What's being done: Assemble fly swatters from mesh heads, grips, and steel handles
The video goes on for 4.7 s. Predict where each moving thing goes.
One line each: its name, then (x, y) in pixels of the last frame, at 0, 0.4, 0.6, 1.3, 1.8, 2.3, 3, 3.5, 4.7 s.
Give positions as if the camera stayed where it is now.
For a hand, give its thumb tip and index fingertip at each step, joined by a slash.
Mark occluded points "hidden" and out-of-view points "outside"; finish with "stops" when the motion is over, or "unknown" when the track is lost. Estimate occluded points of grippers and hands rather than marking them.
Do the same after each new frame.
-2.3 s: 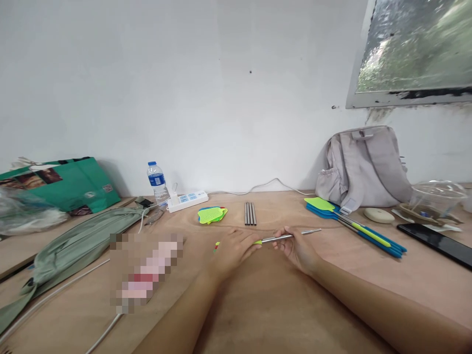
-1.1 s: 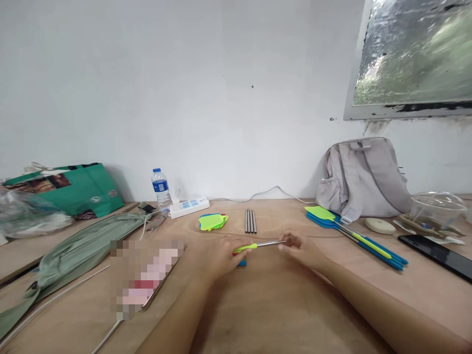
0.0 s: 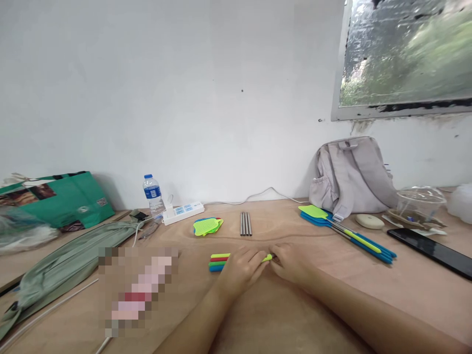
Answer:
yellow-green grip: (265, 259) (255, 275) (258, 275) (262, 250) (292, 223) (298, 238) stops
telescopic steel handle: (274, 257) hidden hidden hidden (271, 243) (273, 235) (271, 237) (268, 238) (273, 238)
yellow-green mesh head: (206, 225) (206, 225) (206, 225) (207, 227) (215, 225) (236, 242) (236, 244) (232, 242) (236, 242)
left hand: (267, 265)/(268, 260) (198, 231)/(200, 230) (200, 240)/(203, 239) (200, 245)/(205, 239) (211, 229)/(207, 218) (234, 240)/(226, 227) (234, 241)/(227, 227) (230, 237)/(216, 220) (244, 250)/(239, 236)
right hand: (272, 262)/(273, 263) (265, 275)/(264, 272) (270, 274)/(265, 273) (272, 256)/(271, 260) (281, 233)/(281, 231) (289, 235)/(291, 234) (287, 236)/(287, 234) stops

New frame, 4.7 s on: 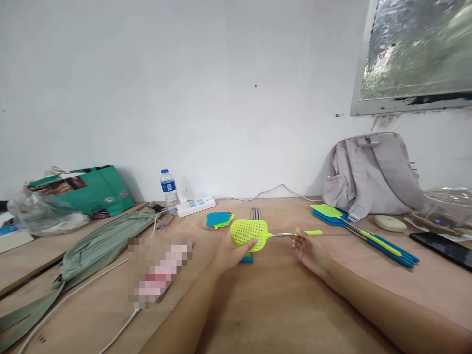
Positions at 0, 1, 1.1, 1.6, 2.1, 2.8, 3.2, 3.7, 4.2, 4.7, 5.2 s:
yellow-green grip: (309, 233) (313, 239) (310, 240) (294, 236) (312, 251) hidden hidden hidden (328, 246) (334, 240) (358, 234)
telescopic steel handle: (284, 234) (283, 234) (281, 236) (268, 234) (274, 245) (270, 249) (264, 243) (263, 242) (261, 235) (260, 232) (266, 229)
yellow-green mesh head: (249, 234) (248, 224) (244, 230) (228, 227) (236, 234) (236, 227) (224, 222) (220, 221) (208, 219) (199, 218) (190, 218)
left hand: (256, 243)/(251, 230) (253, 236)/(256, 232) (261, 239)/(266, 234) (256, 237)/(255, 233) (265, 245)/(264, 243) (258, 246)/(262, 244) (243, 238)/(248, 238) (238, 236)/(242, 236) (228, 231)/(233, 230) (217, 229)/(222, 227) (211, 227)/(214, 225)
right hand: (295, 231)/(297, 233) (294, 231)/(299, 236) (292, 233)/(296, 237) (281, 253)/(282, 260) (278, 252)/(271, 245) (275, 252)/(267, 249) (279, 248)/(280, 260) (279, 251)/(275, 253) (286, 245)/(281, 242) (295, 240)/(296, 242) (317, 236)/(320, 237)

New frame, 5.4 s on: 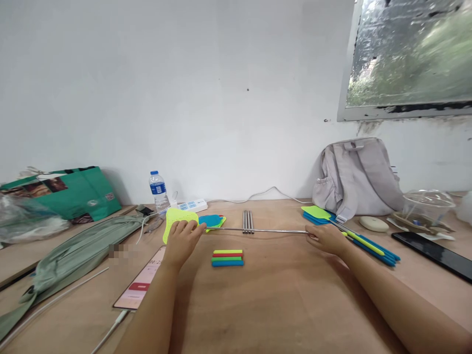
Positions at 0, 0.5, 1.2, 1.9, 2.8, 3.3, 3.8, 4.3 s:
yellow-green grip: (343, 234) (317, 249) (331, 236) (347, 234) (358, 238) (375, 233) (359, 237) (354, 235)
telescopic steel handle: (257, 230) (223, 234) (223, 236) (232, 237) (236, 237) (264, 236) (275, 237) (274, 235)
yellow-green mesh head: (179, 220) (142, 219) (116, 238) (114, 239) (123, 237) (149, 240) (153, 240) (156, 238)
left hand: (201, 229)/(204, 226) (245, 242)/(252, 235) (228, 237)/(237, 235) (221, 237)/(229, 236) (226, 240)/(228, 239) (190, 231)/(190, 239) (195, 239)/(196, 243) (200, 237)/(206, 236)
right hand: (308, 236)/(311, 239) (283, 246)/(285, 250) (297, 239)/(300, 242) (310, 236)/(313, 240) (318, 239)/(323, 243) (332, 233)/(340, 238) (347, 236)/(355, 240) (340, 234)/(351, 239)

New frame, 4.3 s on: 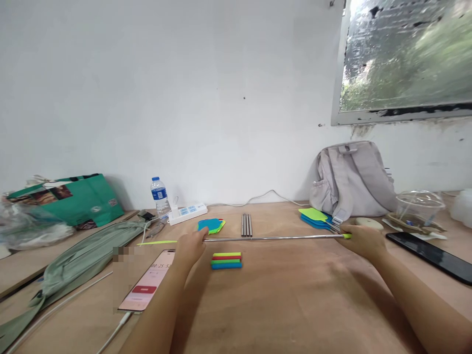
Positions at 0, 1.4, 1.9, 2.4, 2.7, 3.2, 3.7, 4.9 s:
yellow-green grip: (348, 236) (344, 237) (336, 238) (316, 242) (310, 242) (282, 261) (282, 256) (345, 236)
telescopic steel handle: (271, 238) (271, 235) (264, 235) (265, 238) (261, 237) (266, 252) (265, 246) (333, 229)
yellow-green mesh head: (158, 243) (188, 231) (194, 231) (201, 232) (198, 233) (234, 235) (234, 229) (310, 214)
left hand: (200, 241)/(206, 240) (181, 231)/(178, 225) unknown
right hand: (336, 236)/(346, 240) (338, 239)/(343, 242) (327, 240)/(335, 245) (315, 248)/(323, 250) (305, 247)/(310, 250) (277, 273)/(279, 269) (279, 260)/(275, 257) (343, 237)/(343, 237)

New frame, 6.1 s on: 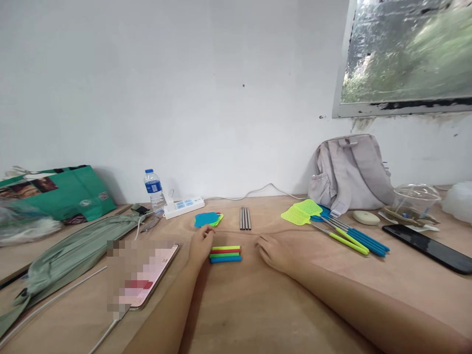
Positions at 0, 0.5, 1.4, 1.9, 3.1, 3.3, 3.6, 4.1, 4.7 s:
blue grip: (226, 260) (226, 260) (231, 258) (235, 256) (246, 248) (245, 252) (247, 251) (260, 260) (241, 243)
telescopic steel handle: (249, 218) (248, 217) (280, 224) (276, 234) (285, 241) (285, 240) (287, 242) (296, 255) (267, 234)
left hand: (212, 233)/(214, 233) (231, 255)/(240, 256) (239, 264)/(245, 259) (242, 259)/(245, 257) (254, 251)/(256, 247) (256, 255)/(257, 250) (253, 256)/(259, 249) (270, 265)/(274, 258) (247, 245)/(251, 240)
right hand: (262, 247)/(256, 247) (251, 230)/(250, 229) (273, 225)/(273, 229) (262, 251)/(263, 248) (277, 237)/(271, 240) (277, 235)/(273, 242) (274, 238)/(270, 243) (272, 247)/(267, 260) (274, 235)/(276, 227)

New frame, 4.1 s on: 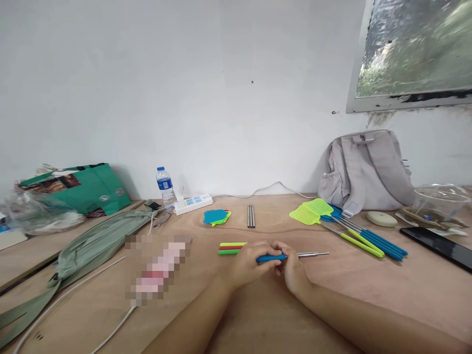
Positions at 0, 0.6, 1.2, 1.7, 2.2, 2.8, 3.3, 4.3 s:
blue grip: (271, 258) (249, 240) (265, 251) (262, 250) (296, 237) (319, 226) (320, 225) (325, 231)
telescopic steel handle: (307, 255) (275, 233) (278, 247) hidden hidden hidden (289, 238) (291, 231)
left hand: (278, 263)/(282, 257) (255, 242)/(259, 238) (271, 253)/(271, 251) (266, 250)/(265, 236) (211, 229)/(213, 221) (215, 232)/(214, 217) (211, 232)/(220, 223) unknown
right hand: (281, 245)/(275, 258) (282, 234)/(284, 226) (278, 248)/(278, 254) (274, 254)/(274, 257) (280, 239)/(290, 248) (291, 227)/(295, 245) (294, 228)/(293, 237) (295, 226)/(293, 229)

